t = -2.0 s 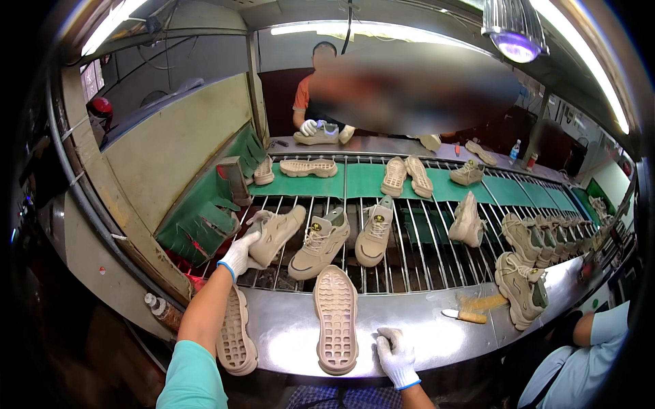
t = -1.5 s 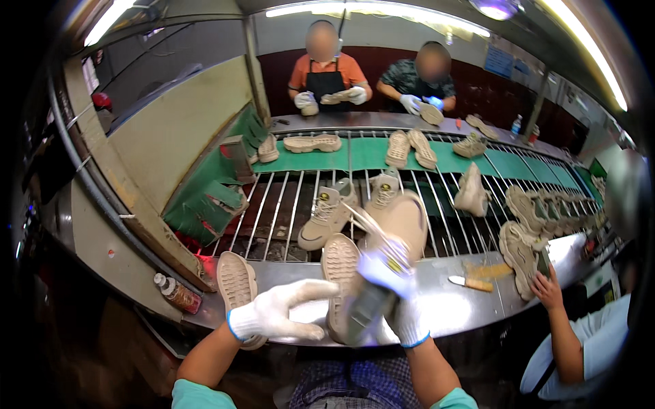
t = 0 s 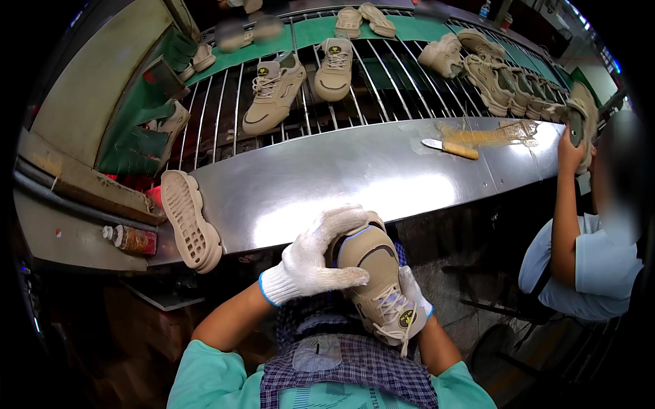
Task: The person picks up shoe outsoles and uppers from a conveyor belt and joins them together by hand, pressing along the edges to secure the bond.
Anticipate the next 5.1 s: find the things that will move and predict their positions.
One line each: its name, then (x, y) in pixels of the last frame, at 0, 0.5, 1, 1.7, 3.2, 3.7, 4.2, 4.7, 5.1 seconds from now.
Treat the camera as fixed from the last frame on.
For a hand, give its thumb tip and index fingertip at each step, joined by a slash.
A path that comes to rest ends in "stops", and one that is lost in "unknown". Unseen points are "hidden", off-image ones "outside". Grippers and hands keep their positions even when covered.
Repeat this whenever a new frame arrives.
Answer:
beige laced shoe upper: (379, 281) (377, 285) (405, 285) (404, 292) (314, 280) (313, 288) (311, 291) (308, 281) (315, 298)
beige rubber outsole: (353, 240) (372, 229) (374, 253) (381, 263) (340, 268) (332, 257) (343, 274) (330, 260) (344, 316)
left hand: (365, 282)/(362, 216) (363, 281)/(362, 221) (373, 268)/(382, 217) (378, 281)/(389, 240) (314, 240)/(314, 198) (327, 212)/(326, 203) (326, 200)/(315, 213) (295, 185)/(307, 191) (306, 198)/(313, 184)
right hand: (405, 265)/(367, 265) (399, 268)/(366, 266) (430, 265)/(392, 261) (424, 270)/(390, 268) (322, 200)/(320, 187) (353, 283)/(357, 227) (344, 263)/(337, 220) (358, 287)/(342, 259) (334, 231)/(339, 218)

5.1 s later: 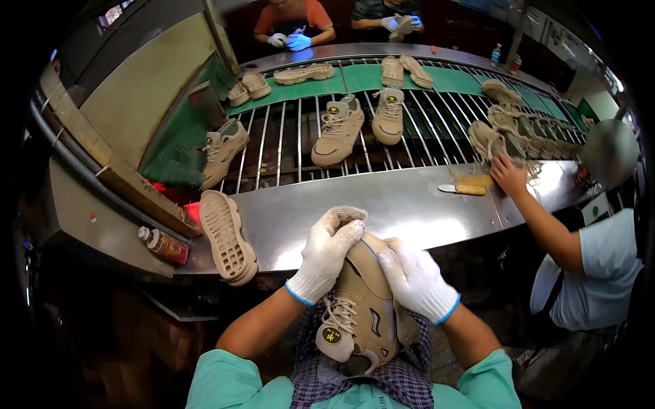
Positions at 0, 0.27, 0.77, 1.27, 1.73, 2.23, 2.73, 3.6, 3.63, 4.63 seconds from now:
beige laced shoe upper: (358, 312) (364, 316) (373, 298) (377, 292) (360, 294) (387, 276) (386, 280) (380, 275) (367, 274) (350, 306)
beige rubber outsole: (401, 312) (409, 302) (399, 247) (411, 288) (405, 306) (400, 307) (404, 319) (391, 301) (376, 301) (351, 349)
left hand: (358, 225)/(362, 214) (352, 232)/(361, 211) (326, 269)/(351, 273) (375, 319)/(380, 263) (357, 316)/(354, 262) (393, 303)/(389, 266) (386, 332)/(373, 306) (342, 263)/(344, 247) (336, 249)/(344, 237) (336, 261)/(366, 265)
right hand: (381, 253)/(382, 245) (365, 236)/(374, 241) (393, 307)/(422, 223) (423, 262)/(397, 251) (428, 307)/(418, 303) (396, 332)/(408, 291) (396, 328)/(411, 296) (383, 322)/(400, 285) (377, 323)/(395, 285) (358, 337)/(361, 287)

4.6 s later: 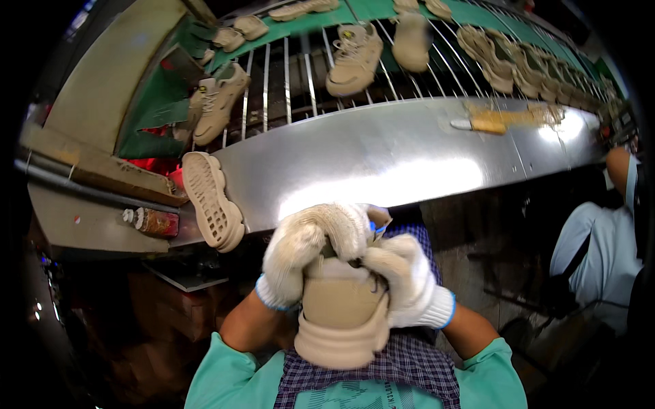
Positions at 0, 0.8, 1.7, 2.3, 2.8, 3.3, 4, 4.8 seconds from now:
beige laced shoe upper: (343, 286) (338, 101) (286, 123) (283, 120) (374, 187) (337, 186) (322, 186) (318, 197)
beige rubber outsole: (343, 343) (382, 88) (313, 89) (311, 94) (386, 141) (361, 162) (349, 161) (346, 173)
left hand: (309, 237)/(359, 234) (347, 132)/(289, 77) (270, 87)/(238, 80) (267, 93)/(224, 85) (408, 239)/(386, 182) (378, 252)/(384, 232) (366, 252)/(376, 237) (358, 265)/(366, 254)
right hand: (359, 315)/(360, 255) (364, 40)/(361, 37) (302, 104)/(323, 80) (340, 159)/(345, 132) (445, 155)/(448, 128) (399, 200)/(418, 177) (356, 178)/(372, 170) (351, 200)/(362, 174)

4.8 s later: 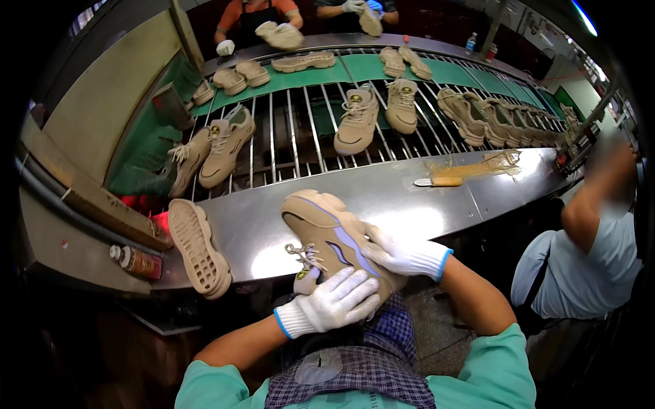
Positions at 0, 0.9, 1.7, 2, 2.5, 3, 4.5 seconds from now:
beige laced shoe upper: (327, 247) (281, 205) (296, 121) stops
beige rubber outsole: (353, 225) (306, 183) (283, 132) stops
beige laced shoe upper: (190, 160) (190, 160) (194, 148) (191, 161) (220, 102) (217, 110) hidden
beige laced shoe upper: (226, 145) (226, 145) (226, 145) (226, 145) (226, 145) (234, 139) (396, 286)
left hand: (367, 308)/(375, 297) (280, 236)/(273, 205) (198, 166)/(176, 155) (183, 178)/(169, 184) (237, 103)/(212, 99) (237, 162)/(214, 152) (342, 282)/(352, 259)
right hand: (358, 249)/(362, 226) (324, 262)/(318, 204) (327, 190)/(336, 165) (314, 195)/(316, 181) (309, 190)/(312, 181) (299, 187)/(302, 184) (351, 152)/(328, 157)

